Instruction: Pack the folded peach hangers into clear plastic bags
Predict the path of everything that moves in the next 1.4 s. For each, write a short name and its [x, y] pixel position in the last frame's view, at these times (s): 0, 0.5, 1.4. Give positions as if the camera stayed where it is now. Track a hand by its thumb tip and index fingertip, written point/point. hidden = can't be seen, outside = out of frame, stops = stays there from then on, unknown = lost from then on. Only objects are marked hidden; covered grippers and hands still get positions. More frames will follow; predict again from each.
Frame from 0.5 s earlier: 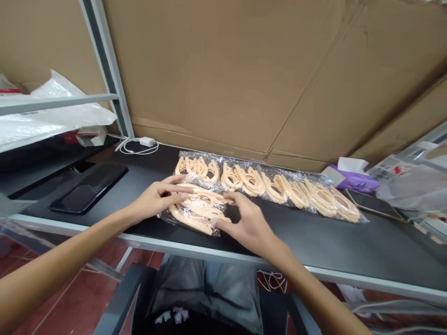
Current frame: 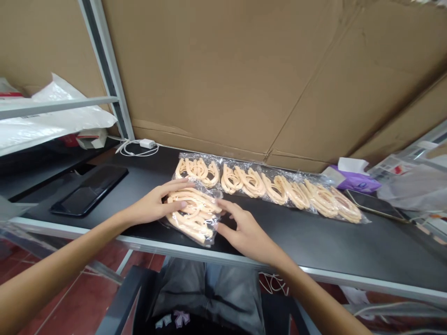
clear bag of folded peach hangers: [193, 216] [175, 221] [165, 201]
folded peach hanger: [194, 205] [178, 209] [161, 206]
left hand: [187, 204]/[194, 185] [161, 229]/[160, 200] [157, 193]/[159, 169]
right hand: [218, 223]/[212, 202] [193, 191]/[196, 197] [173, 198]/[174, 183]

